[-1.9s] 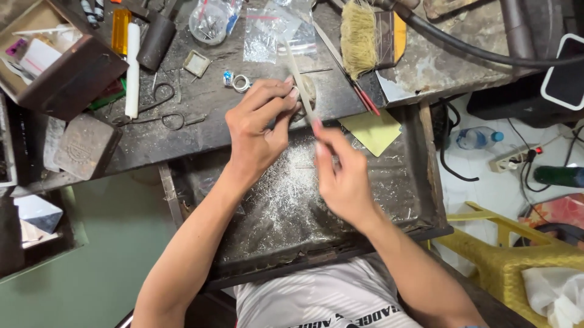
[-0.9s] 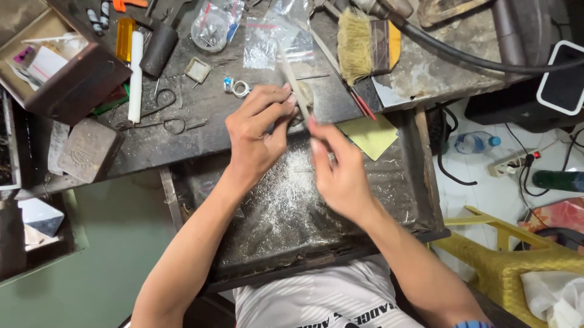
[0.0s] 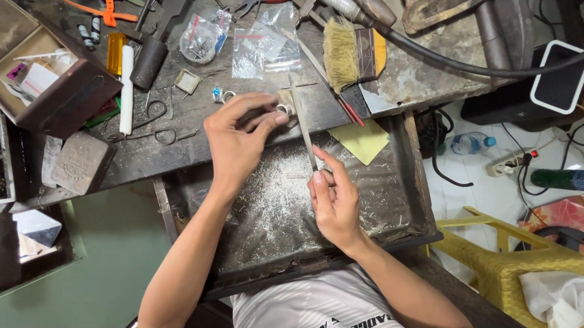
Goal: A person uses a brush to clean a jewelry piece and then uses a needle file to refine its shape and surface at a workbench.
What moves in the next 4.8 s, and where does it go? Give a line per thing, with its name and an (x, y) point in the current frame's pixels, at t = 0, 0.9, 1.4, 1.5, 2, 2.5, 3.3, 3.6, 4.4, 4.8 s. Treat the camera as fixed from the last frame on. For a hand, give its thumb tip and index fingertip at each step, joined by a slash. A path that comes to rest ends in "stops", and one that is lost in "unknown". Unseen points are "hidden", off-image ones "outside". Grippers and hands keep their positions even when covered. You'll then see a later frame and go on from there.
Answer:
flat metal file: (302, 123) (280, 80) (278, 79) (293, 120) (299, 135) (298, 138) (281, 92) (272, 83) (301, 131) (304, 126)
right hand: (320, 178)/(315, 150) (302, 137)/(287, 128) (300, 143)/(293, 122) (309, 170)/(297, 162) (315, 182)/(303, 173) (310, 185)/(298, 176) (303, 147)/(288, 134) (308, 152)/(293, 137) (312, 142)/(295, 129) (325, 159)/(309, 146)

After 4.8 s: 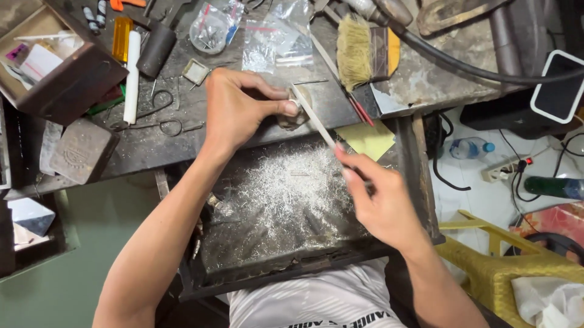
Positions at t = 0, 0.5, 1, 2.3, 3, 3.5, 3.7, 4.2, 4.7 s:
flat metal file: (316, 122) (294, 103) (278, 75) (281, 95) (292, 131) (298, 127) (266, 79) (274, 96) (301, 90)
silver ring with blue stone: (293, 105) (293, 105) (294, 107) (289, 101) (290, 103) (290, 101) (288, 101) (292, 104) (291, 119)
left hand: (299, 112)/(286, 93) (301, 112)/(287, 92) (298, 114)/(291, 96) (299, 101)/(284, 97) (297, 97)/(281, 98) (295, 97)/(280, 98) (297, 98)/(279, 98) (300, 96)/(283, 99) (296, 123)/(293, 111)
right hand: (336, 156)/(319, 142) (339, 171)/(324, 157) (334, 125)/(323, 97) (305, 140)/(299, 119) (325, 180)/(318, 166) (333, 181)/(326, 162) (306, 117)/(292, 99) (316, 127)/(301, 110) (343, 128)/(336, 113)

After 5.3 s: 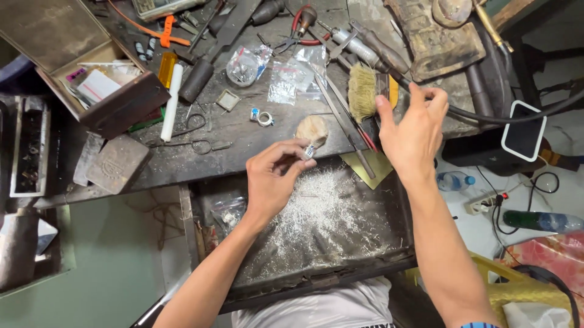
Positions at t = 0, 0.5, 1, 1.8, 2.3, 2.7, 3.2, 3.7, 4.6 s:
silver ring with blue stone: (309, 151) (304, 150) (293, 150) (298, 148) (297, 150) (288, 145) (297, 145) (277, 137) (274, 137)
wide yellow-handled brush: (370, 92) (375, 91) (341, 151) (330, 148) (329, 148) (346, 155) (357, 140) (405, 110) (399, 110)
left hand: (313, 162)/(308, 155) (310, 161)/(301, 155) (301, 153)/(294, 137) (299, 151)/(304, 152) (304, 156)/(293, 134) (286, 142)/(287, 140) (305, 154)/(310, 148) (285, 144)/(271, 141) (276, 139)/(276, 131)
right hand: (380, 101)/(412, 88) (370, 100)/(410, 79) (350, 160)/(357, 136) (335, 156)/(346, 152) (332, 162)/(340, 165) (352, 169)/(355, 172) (358, 154)/(368, 168) (413, 113)/(416, 115) (353, 112)/(344, 108)

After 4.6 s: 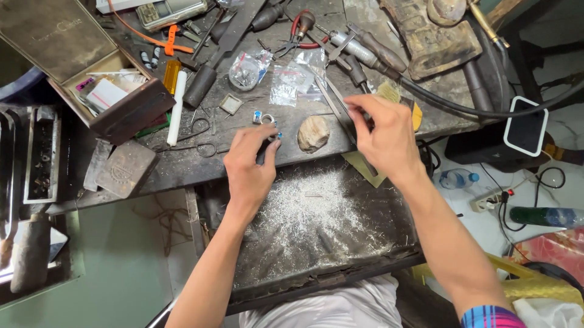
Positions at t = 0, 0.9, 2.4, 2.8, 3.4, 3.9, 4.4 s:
wooden-handled pin vise: (305, 24) (304, 31) hidden (324, 94) (340, 93) (336, 98) (333, 100)
thin steel needle bit: (321, 115) (321, 115) (319, 106) (307, 88) (315, 87) (308, 93) (305, 96)
left hand: (279, 138)/(278, 131) (281, 141)/(274, 126) (278, 134)/(270, 126) (308, 95)/(300, 79) (302, 84)/(302, 82) (294, 88)/(294, 86) (290, 92)/(291, 92)
right hand: (353, 109)/(343, 106) (315, 31)/(307, 36) (338, 112)/(343, 110) (321, 95)/(327, 89) (335, 96)/(332, 70) (326, 100)/(324, 79) (324, 103)/(320, 81)

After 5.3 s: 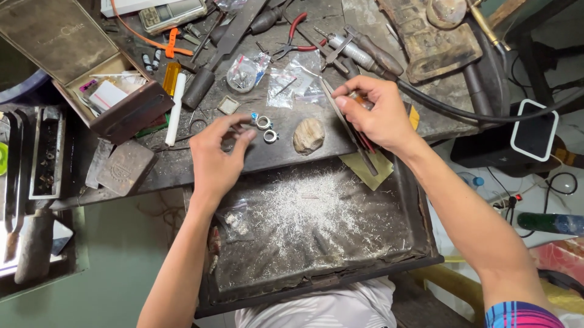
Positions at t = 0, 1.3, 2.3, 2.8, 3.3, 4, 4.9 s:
silver ring with blue stone: (270, 136) (278, 134) (312, 116) stops
wooden-handled pin vise: (357, 97) (353, 109) (345, 125) (338, 118) stops
thin steel needle bit: hidden (356, 82) (323, 122) (319, 118) stops
left hand: (257, 132)/(254, 118) (277, 136)/(285, 126) (309, 115)/(312, 106) (307, 112)/(311, 105) (308, 115)/(312, 107) stops
right hand: (340, 100)/(338, 95) (333, 120)/(341, 111) (334, 124)/(331, 126) (328, 124)/(319, 124) (329, 122)/(318, 122) stops

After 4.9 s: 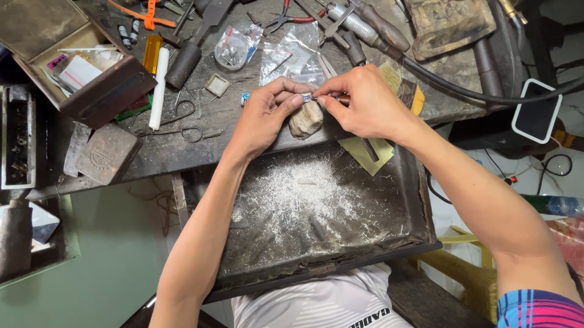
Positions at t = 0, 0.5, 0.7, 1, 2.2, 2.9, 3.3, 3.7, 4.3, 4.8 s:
right hand: (324, 99)/(316, 101) (317, 95)/(315, 103) stops

